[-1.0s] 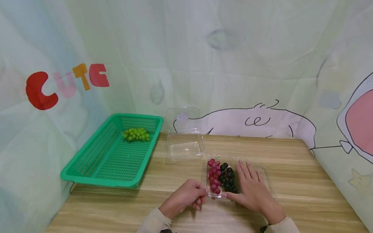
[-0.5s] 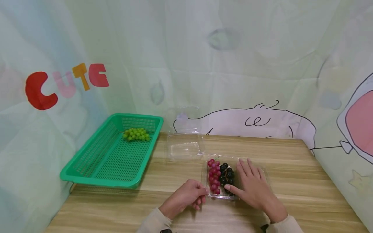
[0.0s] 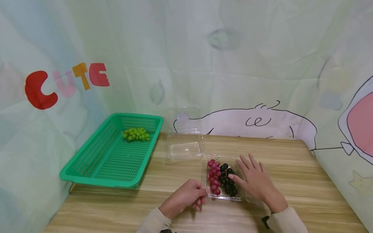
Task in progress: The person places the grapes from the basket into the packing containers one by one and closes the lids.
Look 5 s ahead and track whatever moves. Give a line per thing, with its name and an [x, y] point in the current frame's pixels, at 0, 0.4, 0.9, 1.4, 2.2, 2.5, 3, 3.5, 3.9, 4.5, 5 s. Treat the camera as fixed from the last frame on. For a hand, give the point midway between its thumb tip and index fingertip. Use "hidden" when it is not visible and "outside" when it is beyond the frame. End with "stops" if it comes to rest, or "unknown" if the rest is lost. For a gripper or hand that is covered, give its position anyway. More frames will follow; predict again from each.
right hand: [226, 166] [227, 161] [233, 160] [242, 164] [253, 160] [257, 159] [262, 156] [264, 151] [264, 148] [259, 147] [252, 147]

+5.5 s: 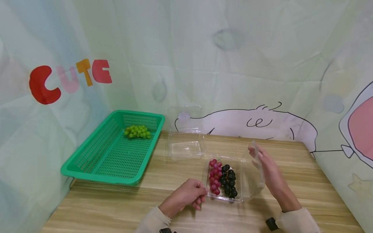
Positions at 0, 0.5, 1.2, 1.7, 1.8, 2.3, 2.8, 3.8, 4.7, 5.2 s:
clear plastic clamshell container with red and black grapes: [232, 179] [229, 178] [227, 177] stops
left hand: [200, 192] [200, 192] [199, 193] [199, 193] [199, 193] [200, 191] [200, 186] [200, 184] [200, 187] [199, 190]
right hand: [247, 149] [244, 148] [241, 149] [235, 151] [234, 151] [230, 152] [227, 153] [222, 155] [219, 157] [218, 157]

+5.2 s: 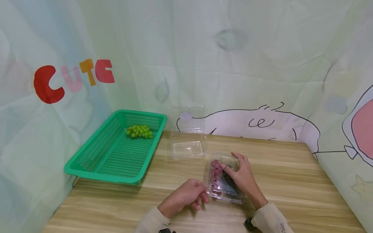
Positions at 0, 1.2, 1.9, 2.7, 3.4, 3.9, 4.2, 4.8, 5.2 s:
left hand: [201, 190] [201, 193] [201, 194] [201, 193] [201, 177] [202, 166] [202, 164] [201, 160] [203, 157]

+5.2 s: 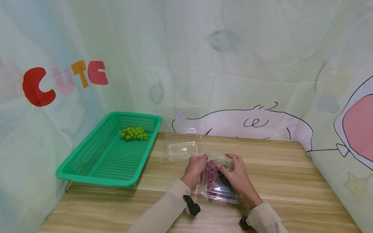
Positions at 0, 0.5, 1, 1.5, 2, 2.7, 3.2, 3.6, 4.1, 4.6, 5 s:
clear plastic clamshell container with red and black grapes: [221, 179] [221, 179] [221, 179] [221, 179] [220, 179] [220, 178] [221, 179] [221, 181] [222, 184] [224, 186] [226, 186]
left hand: [199, 158] [200, 157] [200, 158] [199, 158] [199, 158] [199, 158] [199, 159] [197, 163] [193, 169] [192, 179] [193, 186]
right hand: [214, 158] [213, 159] [213, 159] [213, 158] [221, 161] [228, 193] [217, 201] [216, 202] [224, 203] [233, 200] [238, 195]

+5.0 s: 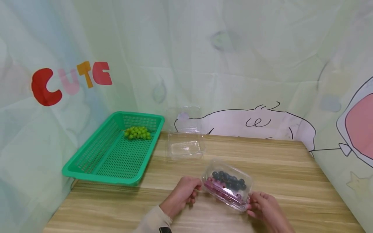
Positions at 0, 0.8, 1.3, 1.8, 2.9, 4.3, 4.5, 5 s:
clear plastic clamshell container with red and black grapes: [227, 185] [228, 183] [229, 179] [228, 173] [226, 162] [226, 154] [226, 153] [226, 150]
left hand: [195, 185] [201, 190] [201, 188] [202, 182] [202, 171] [204, 162] [204, 160] [205, 157]
right hand: [240, 194] [242, 186] [242, 182] [242, 177] [240, 164] [239, 155] [239, 154] [240, 152]

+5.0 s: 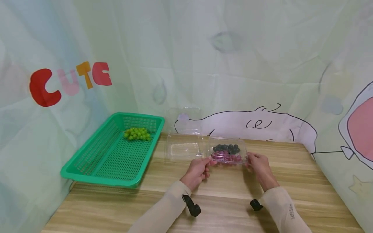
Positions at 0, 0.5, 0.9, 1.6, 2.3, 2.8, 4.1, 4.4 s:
left hand: [205, 159] [205, 156] [205, 155] [200, 158] [191, 156] [182, 152] [173, 146] [171, 147]
right hand: [240, 154] [239, 151] [239, 151] [240, 158] [241, 157] [247, 152] [236, 148] [230, 148]

